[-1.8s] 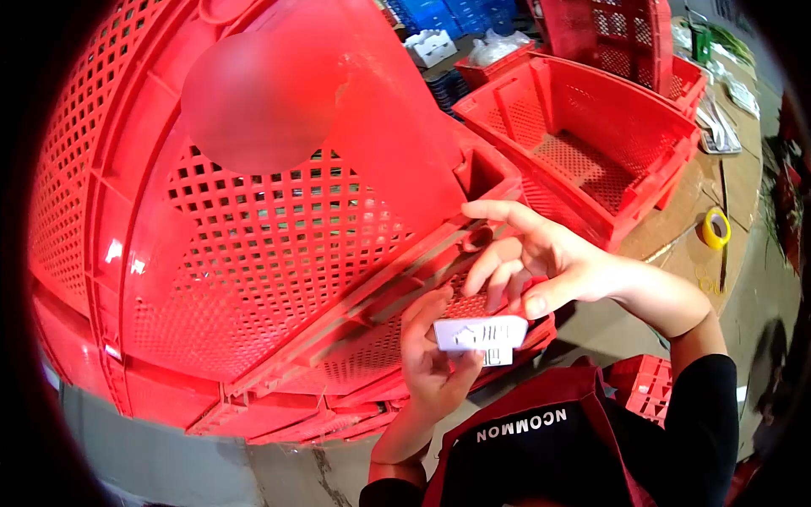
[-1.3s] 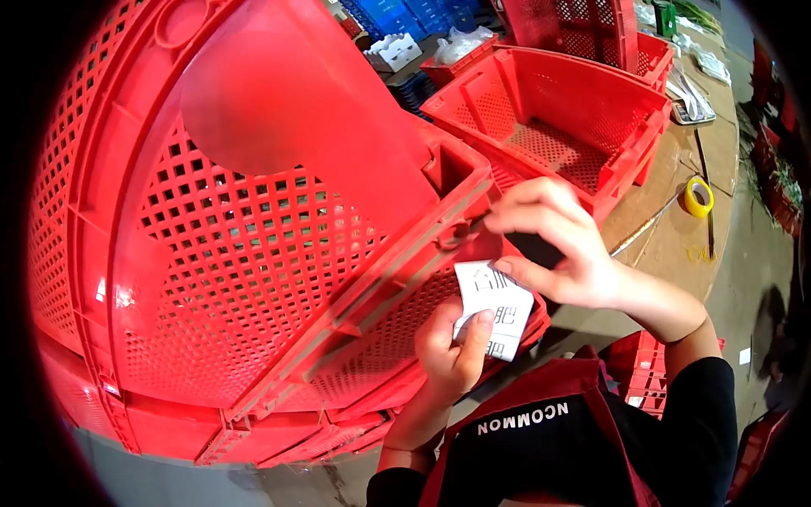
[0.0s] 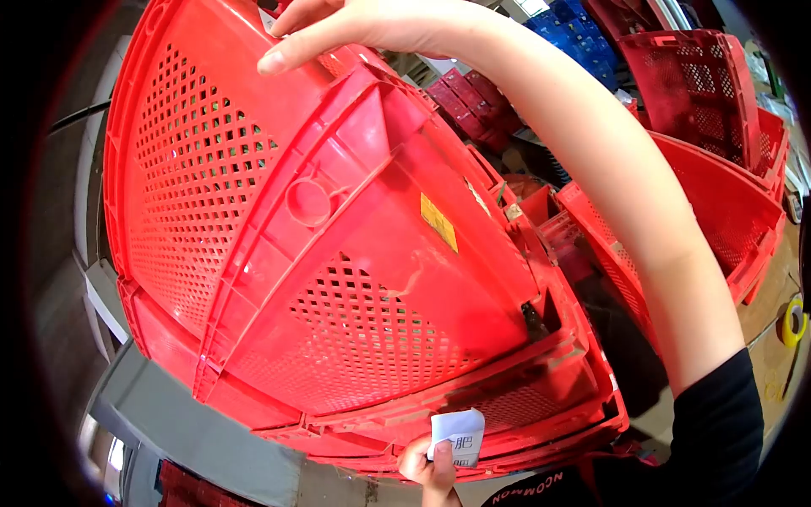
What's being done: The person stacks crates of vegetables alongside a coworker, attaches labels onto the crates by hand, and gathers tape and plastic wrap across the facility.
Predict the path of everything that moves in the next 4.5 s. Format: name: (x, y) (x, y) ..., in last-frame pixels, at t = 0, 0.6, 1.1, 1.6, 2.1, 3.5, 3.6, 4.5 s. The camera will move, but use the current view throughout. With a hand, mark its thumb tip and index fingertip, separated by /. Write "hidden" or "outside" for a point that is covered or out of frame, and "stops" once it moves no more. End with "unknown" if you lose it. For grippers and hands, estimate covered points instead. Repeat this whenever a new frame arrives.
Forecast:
label backing sheet: (457, 437) (509, 421) (498, 420) (482, 418) (488, 405) (474, 361) (474, 359) (501, 381)
white printed label: (269, 23) hidden hidden hidden hidden (313, 32) (313, 32) hidden
white printed label: (460, 442) (507, 428) (502, 426) (495, 423) (497, 408) (477, 199) (475, 194) hidden
white printed label: (461, 463) (499, 449) (496, 445) (492, 440) hidden (473, 366) (473, 365) (504, 389)
left hand: (443, 442)/(440, 441) (489, 420)/(487, 416) unknown
right hand: (262, 51)/(277, 38) outside/(246, 31) unknown

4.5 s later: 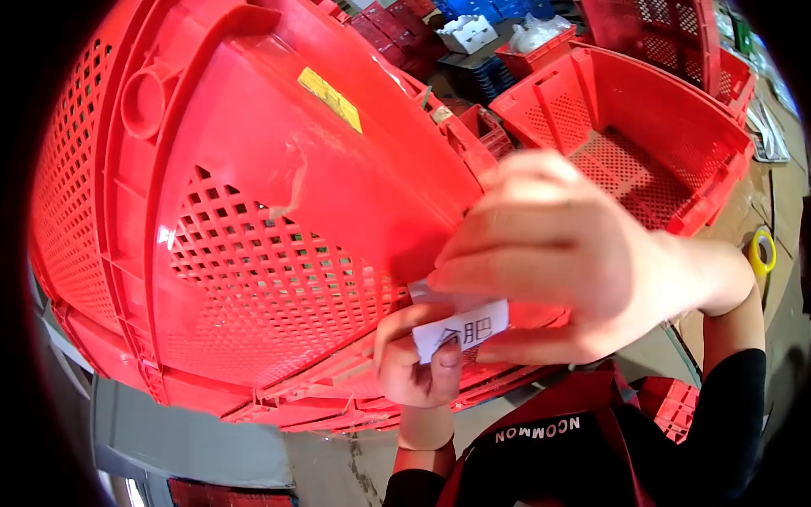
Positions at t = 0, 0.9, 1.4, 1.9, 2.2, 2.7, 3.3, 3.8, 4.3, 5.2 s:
label backing sheet: (456, 323) (435, 341) (425, 341) (461, 350) (573, 346) (592, 344) (574, 351) (509, 391) (475, 399) (478, 408)
white printed label: (463, 332) (566, 284) (541, 264) stops
white printed label: hidden hidden hidden hidden (572, 354) (594, 347) (579, 348) (587, 315) (565, 288) (566, 283)
left hand: (450, 343)/(430, 338) (423, 361)/(411, 349) (405, 354)/(392, 349) (445, 381)/(429, 345) (569, 351)/(562, 344) (582, 353)/(584, 345) (566, 358)/(558, 355) (505, 387)/(500, 386) (464, 396)/(462, 395) (471, 404)/(467, 405)
right hand: (510, 325)/(476, 274) (582, 272)/(580, 268) (551, 277)/(545, 229) (567, 292)/(571, 228) (617, 318)/(594, 285) (600, 353)/(600, 342) (595, 338)/(596, 337) (595, 318)/(593, 312) (576, 296)/(571, 287) (569, 293)/(560, 268)

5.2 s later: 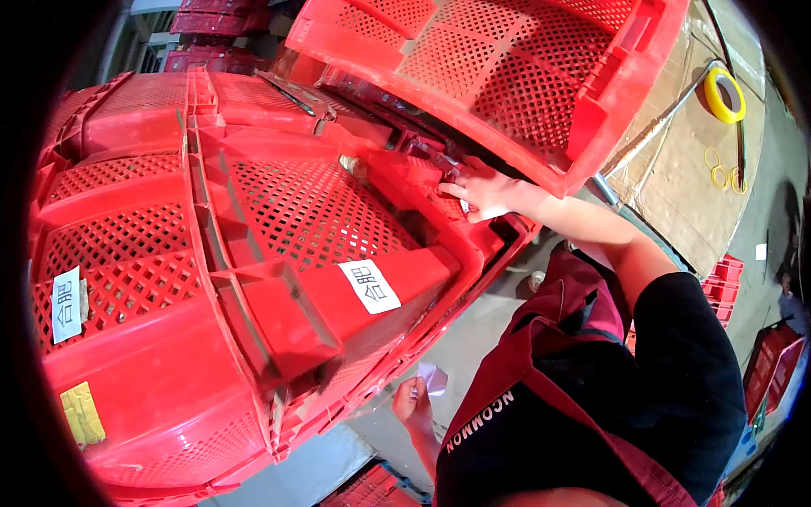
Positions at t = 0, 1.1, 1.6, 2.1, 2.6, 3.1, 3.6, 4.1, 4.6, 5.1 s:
label backing sheet: (431, 379) (456, 370) hidden hidden hidden hidden hidden hidden hidden hidden
yellow tape roll: (725, 95) (725, 95) (725, 95) (728, 96) (692, 135) (623, 282) (550, 311) (524, 319) (515, 336) (491, 362)
metal hook with T-handle: (654, 127) (654, 127) (654, 127) (654, 127) (654, 127) (654, 127) (684, 120) (745, 121) (735, 130) hidden
left hand: (420, 380)/(419, 380) (452, 373)/(447, 372) (467, 347)/(465, 343) (555, 312)/(553, 282) (614, 189)/(598, 134) (639, 300)/(652, 249) (560, 332)/(547, 283) (534, 331)/(518, 294) (489, 345)/(494, 305) (481, 402)/(459, 385)
right hand: (472, 217)/(448, 191) (468, 188)/(457, 178) (543, 251)/(540, 234) (716, 120)/(724, 112) (695, 156)/(698, 127) (627, 266)/(621, 246) (603, 201)/(605, 175) (706, 216)/(714, 189) (536, 342)/(523, 338) (482, 365)/(485, 363)

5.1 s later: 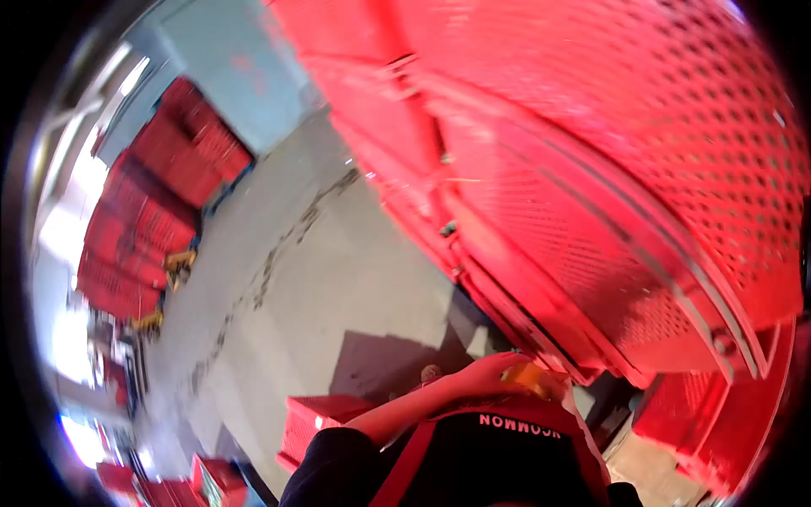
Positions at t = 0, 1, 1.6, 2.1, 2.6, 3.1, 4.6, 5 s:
yellow tape roll: (530, 378) (301, 321) (248, 299) (235, 295) (234, 284) (231, 210) (316, 99) (360, 75)
long strip of clear plastic wrap: hidden (348, 203) (404, 176) (320, 205) (258, 145) (255, 124) (341, 73) (390, 58)
left hand: (521, 388)/(527, 358) (294, 318)/(290, 303) (243, 285)/(240, 290) (234, 285)/(233, 284) (232, 272)/(230, 270) (233, 198)/(236, 190) (320, 92)/(320, 91) (360, 69)/(359, 69)
right hand: (542, 376)/(536, 375) (354, 240)/(363, 218) (413, 200)/(419, 195) (331, 199)/(332, 204) (267, 152)/(268, 148) (251, 157)/(260, 135) (318, 86)/(319, 86) (364, 72)/(365, 72)

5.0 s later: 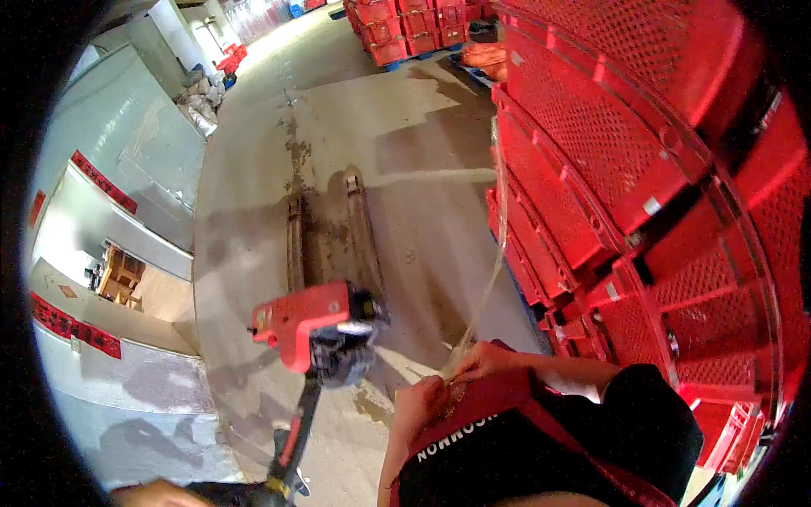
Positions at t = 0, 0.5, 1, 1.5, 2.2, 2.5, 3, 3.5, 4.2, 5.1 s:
yellow tape roll: (450, 395) (387, 252) (353, 165) (368, 104) (396, 55) (401, 48) (403, 45) (376, 61) (354, 106) (349, 115)
long strip of clear plastic wrap: (485, 298) (447, 189) (426, 136) (451, 122) (419, 47) (422, 44) (430, 47) (393, 59) (358, 104) (337, 118)
left hand: (453, 392)/(439, 392) (423, 250)/(413, 250) (357, 161)/(354, 161) (372, 101)/(374, 93) (398, 53)/(402, 51) (406, 48)/(410, 47) (408, 42)/(408, 48) (368, 66)/(369, 69) (369, 109)/(359, 119) (344, 118)/(348, 123)
right hand: (462, 383)/(454, 379) (432, 242)/(428, 247) (452, 131)/(449, 136) (500, 121)/(493, 124) (396, 43)/(395, 46) (405, 44)/(405, 51) (414, 68)/(418, 75) (417, 51)/(424, 52) (324, 99)/(332, 94) (297, 108)/(315, 121)

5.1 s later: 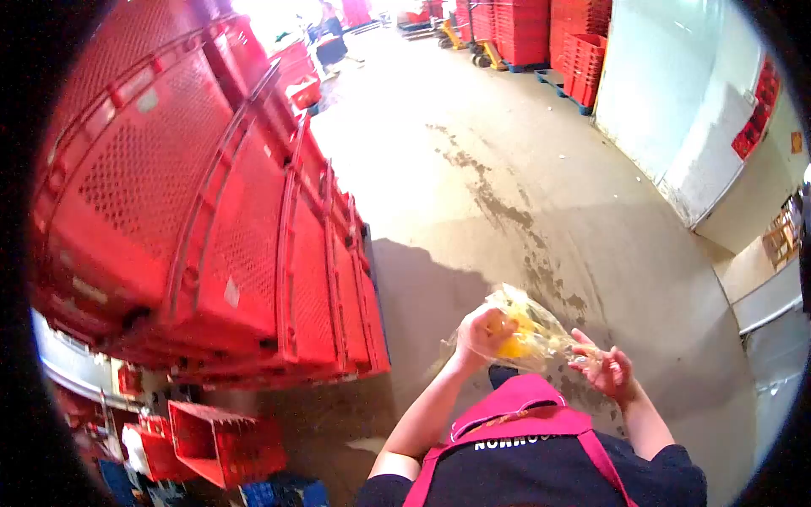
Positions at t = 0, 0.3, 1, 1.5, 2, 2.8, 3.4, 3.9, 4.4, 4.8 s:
yellow tape roll: (509, 342) (538, 251) (475, 126) (412, 74) (405, 61) (401, 28) (385, 30) (396, 30) (396, 16) (388, 7)
long strip of clear plastic wrap: (530, 330) (552, 244) (491, 115) (415, 65) (415, 46) (405, 25) (427, 9) outside (413, 3) hidden
left hand: (515, 327)/(508, 319) (550, 248)/(546, 233) (473, 114)/(473, 115) (394, 66)/(397, 66) (408, 54)/(403, 59) (400, 25)/(404, 28) (382, 29)/(381, 29) (402, 26)/(403, 28) (399, 14)/(399, 14) (387, 6)/(389, 7)
right hand: (617, 349)/(578, 344) (621, 254)/(594, 256) (550, 105)/(534, 107) (453, 88)/(452, 95) (428, 41)/(424, 39) (404, 26)/(406, 22) (428, 6)/(433, 5) outside (415, 2)/(417, 2) (391, 16)/(389, 17)

